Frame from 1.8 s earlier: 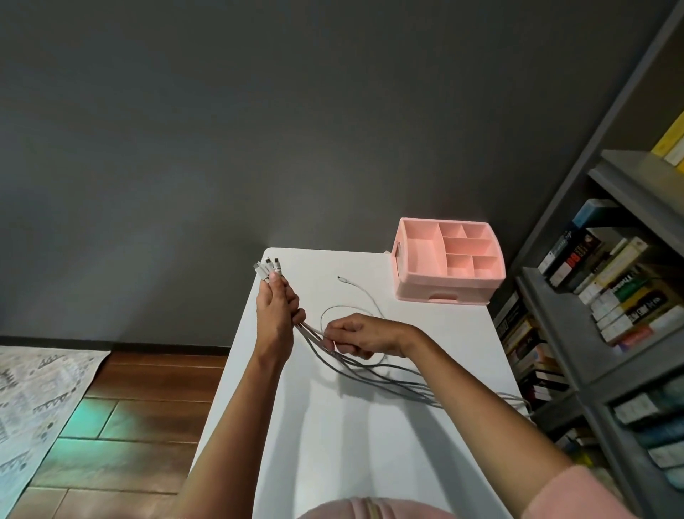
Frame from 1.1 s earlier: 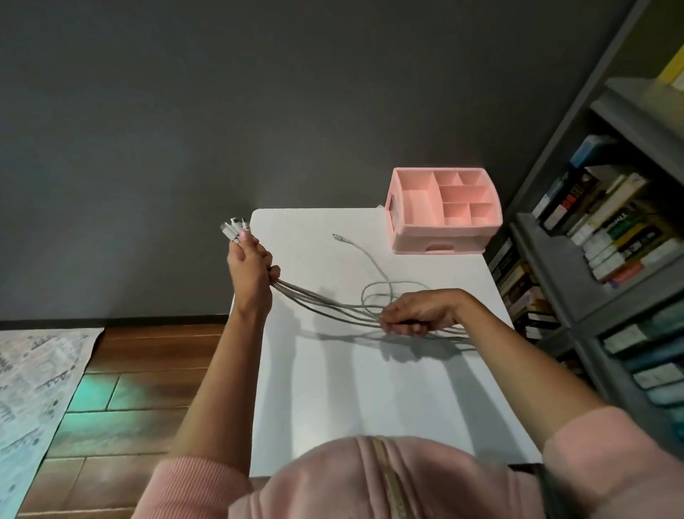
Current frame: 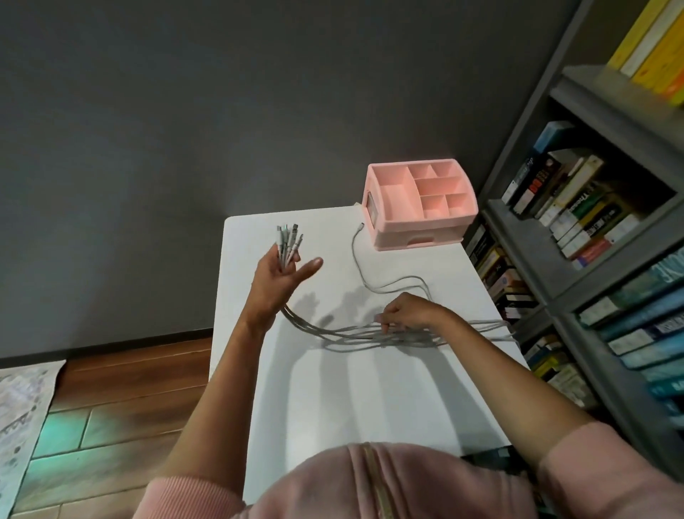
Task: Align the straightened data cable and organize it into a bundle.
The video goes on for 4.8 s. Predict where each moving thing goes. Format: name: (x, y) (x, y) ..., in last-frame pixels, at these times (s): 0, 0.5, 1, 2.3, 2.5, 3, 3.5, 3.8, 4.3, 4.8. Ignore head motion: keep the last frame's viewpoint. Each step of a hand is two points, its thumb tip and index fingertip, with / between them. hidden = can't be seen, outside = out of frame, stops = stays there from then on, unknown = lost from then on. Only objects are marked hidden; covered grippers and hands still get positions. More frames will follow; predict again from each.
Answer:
bundle of grey-white data cables: (353, 335) (359, 352) (373, 347) (404, 355) (400, 352) (384, 351) (383, 353) (410, 344) (415, 339) (421, 338)
left hand: (318, 260)/(293, 263) (361, 297)/(353, 315) (329, 305)/(317, 320) (386, 279)/(379, 294) (362, 283)/(370, 291) (306, 283)/(311, 292) (314, 287)/(312, 294) (398, 261)/(394, 260) (398, 278)/(406, 289) (403, 284)/(407, 290)
right hand: (373, 316)/(384, 329) (363, 288)/(369, 306) (420, 308)/(432, 322) (403, 276)/(419, 293) (402, 270)/(415, 287) (440, 264)/(454, 280) (458, 257)/(473, 272) (422, 253)/(438, 270) (477, 251)/(500, 260) (493, 268)/(485, 269)

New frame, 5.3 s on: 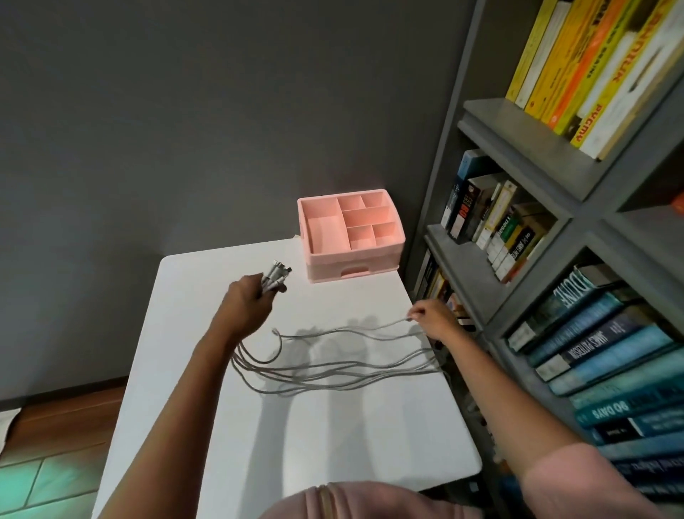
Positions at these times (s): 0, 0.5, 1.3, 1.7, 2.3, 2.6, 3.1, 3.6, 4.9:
bundle of grey-white data cables: (321, 372) (299, 376) (290, 353) (291, 343) (269, 351) (276, 341) (302, 297) (264, 337) (286, 346)
left hand: (272, 284)/(279, 292) (243, 272)/(262, 281) (165, 237)/(186, 253) (145, 224)/(170, 242) (164, 229)/(188, 248) (140, 228)/(165, 244) (144, 241)/(165, 263) (167, 236)/(182, 261) (166, 220)/(165, 266)
right hand: (412, 316)/(407, 318) (320, 342)/(296, 317) (348, 281)/(352, 276) (366, 346)/(359, 346) (327, 386)/(318, 333) (278, 357)/(298, 363) (420, 299)/(419, 297) (213, 314)/(214, 323) (219, 302)/(236, 321)

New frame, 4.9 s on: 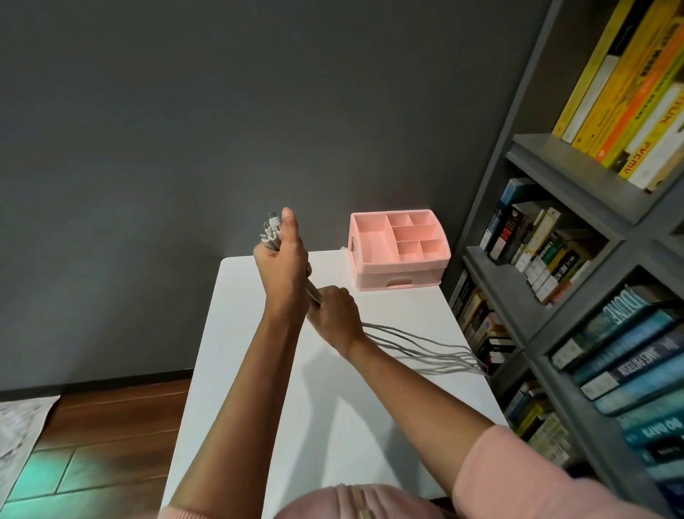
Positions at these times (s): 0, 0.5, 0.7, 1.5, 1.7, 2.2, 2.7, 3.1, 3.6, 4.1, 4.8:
bundle of grey-white data cables: (369, 331) (330, 311) (333, 313) (331, 323) (323, 322) (333, 345) (347, 319) (354, 299) (353, 300) (351, 298) (332, 301)
left hand: (289, 213)/(290, 250) (262, 212)/(264, 247) (248, 210)/(248, 246) (195, 214)/(202, 248) (185, 211)/(193, 245) (316, 257)/(285, 281) (345, 292)/(350, 325) (335, 275)/(329, 291) (322, 268)/(315, 286) (318, 256)/(311, 277) (278, 260)/(269, 288)
right hand: (305, 291)/(315, 311) (327, 308)/(339, 317) (340, 317)/(349, 328) (373, 345)/(385, 356) (379, 348)/(389, 363) (377, 328)/(380, 329) (359, 313)/(361, 310) (365, 298)/(371, 318) (371, 312)/(381, 331) (382, 323)/(391, 343) (394, 328)/(407, 345)

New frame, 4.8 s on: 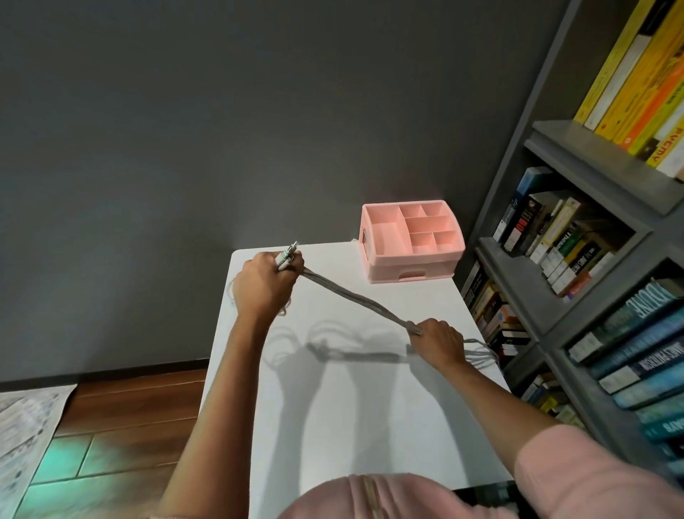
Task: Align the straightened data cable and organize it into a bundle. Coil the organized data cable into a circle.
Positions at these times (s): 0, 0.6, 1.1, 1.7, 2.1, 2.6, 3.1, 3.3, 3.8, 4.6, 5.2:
bundle of grey-white data cables: (347, 294) (330, 312) (376, 316) (366, 285) (366, 275) (374, 289) (390, 316) (419, 326) (394, 332) (326, 282) (348, 277)
left hand: (294, 254)/(286, 282) (285, 311)/(275, 327) (392, 261)/(403, 275) (396, 234)/(388, 258) (396, 219)/(391, 244) (413, 236)/(391, 262) (461, 281)/(444, 282) (455, 286)/(444, 293) (370, 196)/(369, 229) (199, 182)/(218, 215) (228, 277)/(231, 277)
right hand: (409, 322)/(422, 338) (427, 293)/(420, 294) (395, 267)/(399, 267) (423, 277)/(426, 293) (430, 290)/(444, 309) (465, 289)/(474, 314) (461, 332)/(463, 312) (457, 310)/(455, 309) (483, 349)/(471, 340) (319, 290)/(331, 302) (357, 267)/(358, 281)

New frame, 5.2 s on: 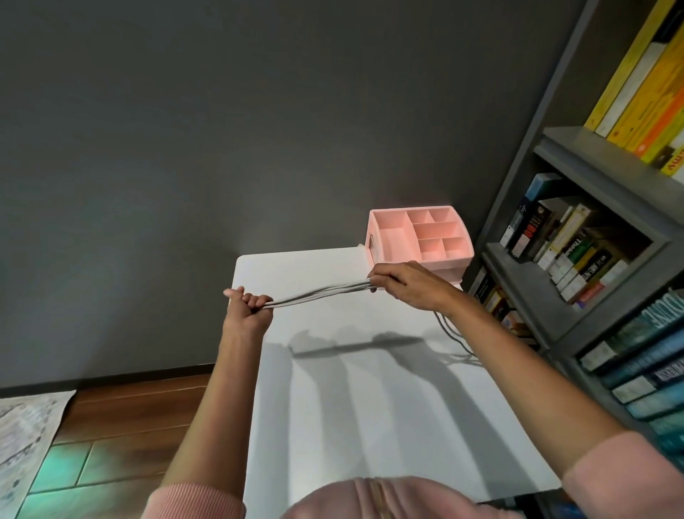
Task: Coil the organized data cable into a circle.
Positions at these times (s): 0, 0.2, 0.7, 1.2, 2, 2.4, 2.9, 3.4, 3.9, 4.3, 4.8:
bundle of grey-white data cables: (361, 286) (365, 286) (398, 265) (425, 230) (394, 253) (383, 259) (374, 306) (370, 297) (365, 291) (371, 299) (387, 305)
left hand: (237, 286)/(241, 286) (207, 278)/(238, 298) (310, 316)/(306, 316) (375, 252)/(361, 288) (303, 213)/(296, 237) (287, 217)/(282, 235) (365, 247)/(366, 265) (374, 268)/(381, 292) (371, 270)/(375, 288) (377, 276)/(381, 288) (374, 269)/(375, 272)
right hand: (371, 277)/(372, 290) (373, 275)/(385, 294) (390, 256)/(411, 271) (422, 221)/(437, 238) (427, 275)/(431, 295) (437, 291)/(435, 300) (398, 306)/(405, 324) (381, 286)/(393, 282) (393, 265)/(390, 274) (389, 262)/(388, 271) (379, 250)/(401, 279)

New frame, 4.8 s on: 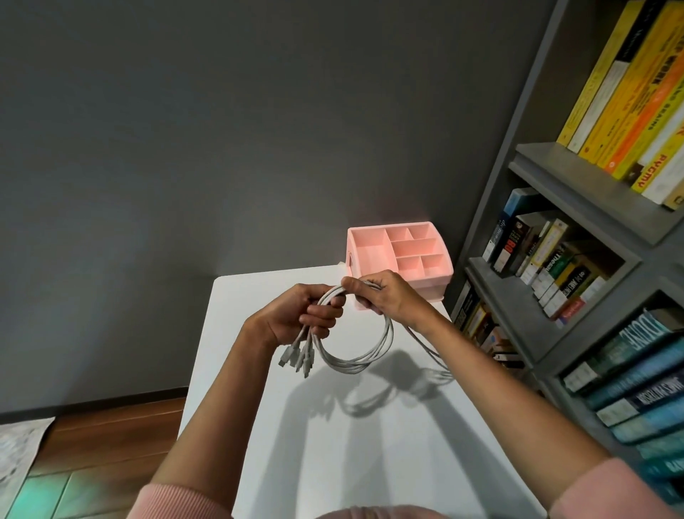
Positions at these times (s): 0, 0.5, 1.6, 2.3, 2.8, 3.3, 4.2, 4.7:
bundle of grey-white data cables: (351, 337) (348, 330) (349, 310) (347, 271) (343, 255) (351, 259) (361, 293) (352, 288)
left hand: (338, 298)/(337, 303) (334, 271)/(332, 298) (331, 253)/(324, 283) (310, 227)/(305, 255) (283, 199)/(280, 231) (304, 227)/(301, 254) (337, 246)/(331, 281) (312, 243)/(314, 278)
right hand: (340, 280)/(367, 308) (336, 270)/(376, 289) (346, 258)/(358, 285) (401, 283)/(404, 306) (389, 293)/(392, 305) (407, 271)/(407, 290) (336, 264)/(342, 277) (344, 333)/(359, 303)

